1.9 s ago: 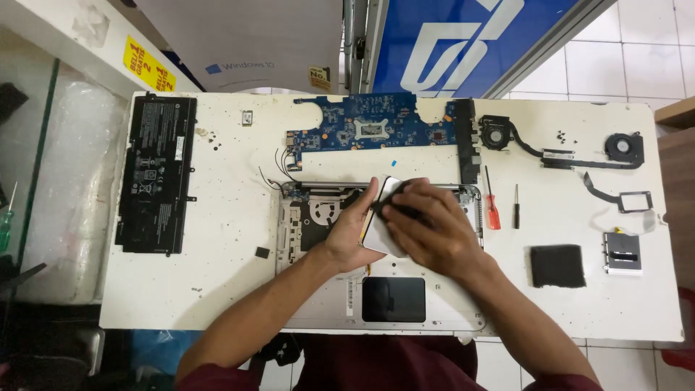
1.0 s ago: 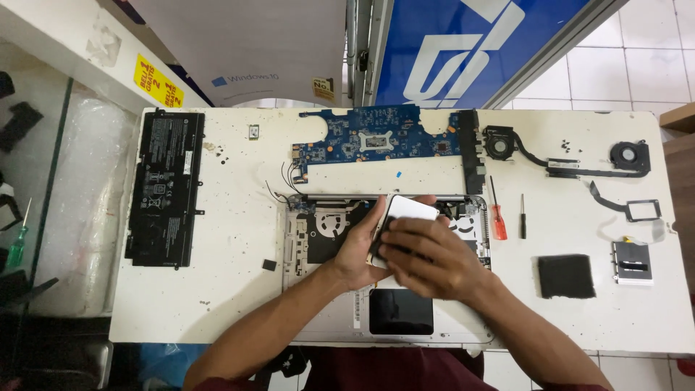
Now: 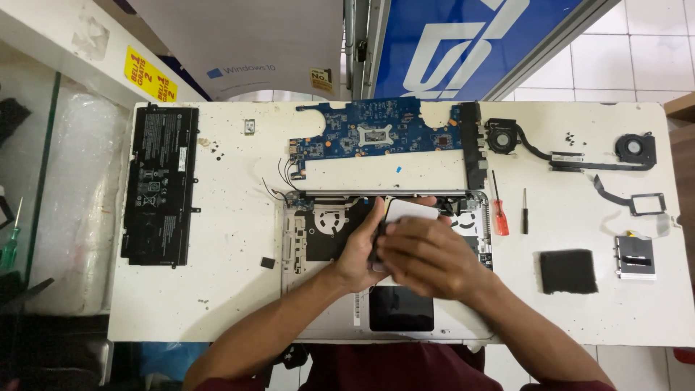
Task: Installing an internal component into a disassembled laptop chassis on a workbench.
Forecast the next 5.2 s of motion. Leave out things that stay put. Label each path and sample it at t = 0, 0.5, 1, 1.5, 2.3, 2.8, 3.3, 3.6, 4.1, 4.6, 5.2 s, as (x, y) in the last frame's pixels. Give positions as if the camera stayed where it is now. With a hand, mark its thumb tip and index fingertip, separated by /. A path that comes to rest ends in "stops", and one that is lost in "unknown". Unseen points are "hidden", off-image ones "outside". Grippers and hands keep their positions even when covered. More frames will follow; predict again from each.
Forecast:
silver rectangular touchpad module: (405, 237) (403, 233) (400, 220) (403, 232) (402, 236) (402, 235) (401, 236) (402, 240) (395, 235) (392, 236) (387, 229)
small black wiping pad: (389, 245) (402, 234) (395, 238) (395, 228) (396, 229) (388, 244) (385, 256) (402, 226) (384, 248) (378, 273) (387, 268)
left hand: (377, 189)/(421, 208) (372, 184)/(432, 202) (371, 176)/(427, 176) (374, 179)/(435, 190) (371, 187)/(431, 191) (368, 184)/(436, 190) (375, 179)/(442, 190) (373, 193)/(429, 196) (363, 182)/(426, 185) (361, 185)/(416, 184) (352, 184)/(409, 181)
right hand: (390, 269)/(385, 261) (395, 254)/(396, 252) (397, 263)/(392, 254) (398, 251)/(392, 243) (393, 250)/(389, 243) (388, 262)/(386, 258) (383, 276)/(379, 268) (394, 249)/(393, 239) (385, 269)/(380, 258) (372, 294)/(369, 286) (383, 284)/(383, 277)

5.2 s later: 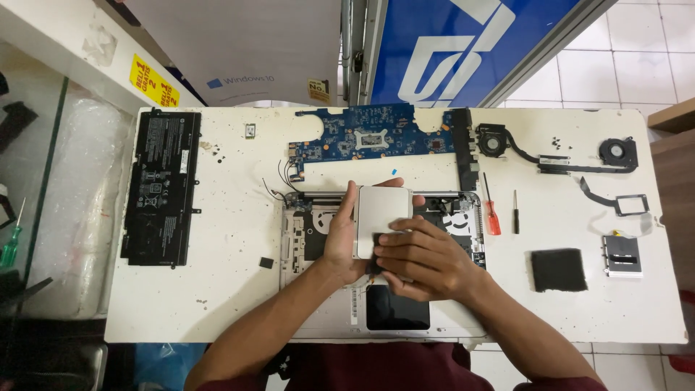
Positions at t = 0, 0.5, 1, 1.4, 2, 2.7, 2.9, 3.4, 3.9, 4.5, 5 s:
silver rectangular touchpad module: (383, 223) (384, 222) (384, 223) (386, 224) (388, 225) (392, 229) (392, 230) stops
small black wiping pad: (383, 255) (383, 246) (380, 250) (381, 249) (387, 237) (390, 227) (385, 237) (377, 249) (391, 229) (377, 252) (376, 254)
left hand: (349, 179)/(403, 177) (349, 179)/(402, 178) (352, 179)/(406, 179) (351, 176)/(407, 178) (357, 179)/(411, 179) (357, 181)/(415, 182) (361, 183)/(420, 185) (364, 177)/(429, 184) (365, 192)/(421, 197) stops
right hand: (380, 271)/(379, 265) (386, 264)/(377, 255) (383, 264)/(373, 258) (383, 262)/(373, 256) (389, 250)/(381, 243) (392, 242)/(384, 233) (387, 252)/(378, 243) (392, 239)/(383, 229) (396, 240)/(390, 233) (385, 263)/(371, 259) (385, 261)/(373, 261)

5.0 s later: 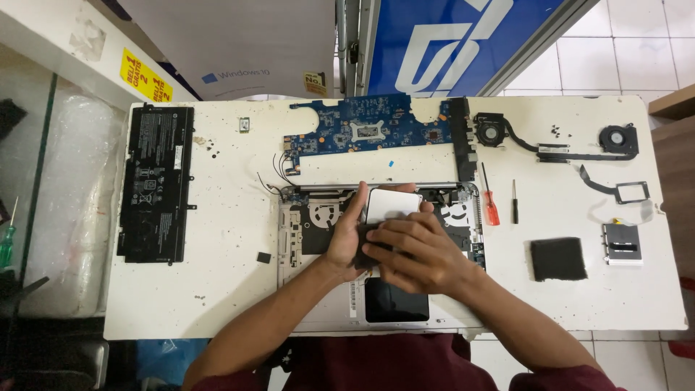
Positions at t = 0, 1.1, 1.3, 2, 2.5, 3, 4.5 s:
small black wiping pad: (371, 247) (392, 213) (376, 238) (391, 216) (393, 214) (389, 224) (389, 241)
left hand: (363, 180)/(419, 186) (358, 180)/(414, 180) (366, 192)/(415, 196) (362, 183)/(415, 185) (362, 184)/(413, 193) (365, 185)/(417, 192) (345, 175)/(398, 165)
right hand: (380, 254)/(368, 254) (400, 222)/(390, 216) (382, 249)/(371, 246) (394, 221)/(386, 214) (397, 222)/(391, 215) (394, 231)/(390, 228) (384, 257)/(382, 254)

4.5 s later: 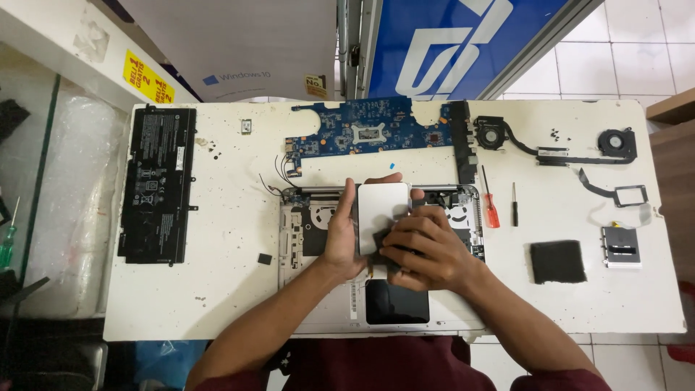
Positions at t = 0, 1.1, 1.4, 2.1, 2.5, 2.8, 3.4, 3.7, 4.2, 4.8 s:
silver rectangular touchpad module: (383, 219) (380, 216) (381, 218) (377, 217) (377, 216) (376, 214) (384, 221) (385, 224) (392, 236) (388, 230)
small black wiping pad: (391, 243) (389, 242) (374, 253) (387, 242) (394, 239) (388, 244) (400, 217) (403, 208) (388, 223) (400, 212)
left hand: (347, 178)/(400, 168) (342, 176)/(395, 168) (346, 179)/(398, 172) (339, 178)/(390, 170) (339, 178)/(388, 168) (336, 175)/(388, 165) (346, 182)/(393, 176) (353, 181)/(403, 180) (373, 195)/(418, 202) (367, 183)/(402, 192)
right hand: (386, 259)/(384, 256) (385, 257)/(381, 253) (379, 262)/(365, 257) (388, 253)/(378, 255) (394, 247)/(386, 248) (392, 257)/(378, 255) (404, 221)/(390, 220) (403, 214)/(394, 208) (392, 234)/(375, 228) (401, 218)/(390, 215)

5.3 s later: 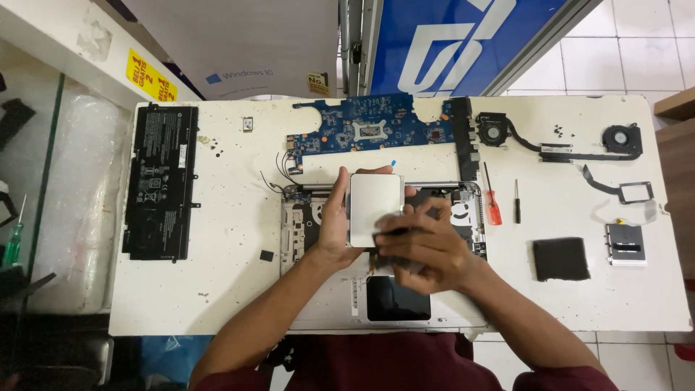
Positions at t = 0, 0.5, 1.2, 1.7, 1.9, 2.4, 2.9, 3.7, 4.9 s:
silver rectangular touchpad module: (376, 211) (386, 227) (387, 227) (390, 234) (390, 234) (387, 236) (389, 226) (382, 221) (389, 220)
small black wiping pad: (391, 242) (395, 213) (376, 236) (395, 204) (394, 203) (372, 228) (371, 256) (371, 232) (393, 204)
left hand: (344, 166)/(398, 167) (361, 181)/(406, 187) (363, 180)/(399, 193) (371, 187)/(404, 196) (372, 191)/(407, 198) (374, 189)/(412, 202) (370, 169)/(420, 185) (352, 175)/(403, 180) (358, 183)/(407, 174)
right hand: (393, 257)/(379, 257) (395, 219)/(388, 215) (387, 246)/(374, 241) (403, 213)/(388, 208) (403, 215)/(385, 209) (384, 238)/(366, 237) (376, 266)/(362, 264) (377, 239)/(364, 239) (385, 219)/(383, 212)

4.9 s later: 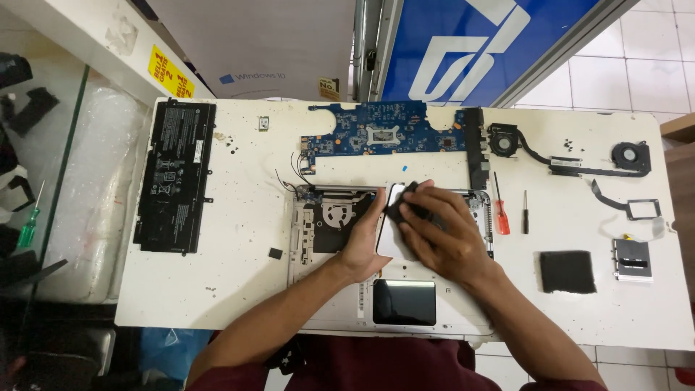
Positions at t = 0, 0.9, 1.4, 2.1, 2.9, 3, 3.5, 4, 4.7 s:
small black wiping pad: (409, 206) (416, 205) (410, 208) (415, 208) (410, 214) (409, 223) (403, 234) (421, 215) (427, 213)
left hand: (376, 185)/(423, 178) (385, 200)/(425, 199) (384, 185)/(439, 184) (390, 202)/(424, 194) (370, 202)/(411, 173) (376, 206)/(421, 182) (381, 204)/(426, 184) (384, 212)/(424, 179) (361, 196)/(411, 170)
right hand: (401, 221)/(399, 214) (404, 222)/(403, 214) (407, 219)/(404, 212) (428, 209)/(407, 203) (421, 214)/(406, 206) (414, 224)/(398, 219) (412, 230)/(398, 227) (430, 219)/(416, 212) (429, 212)/(419, 199)

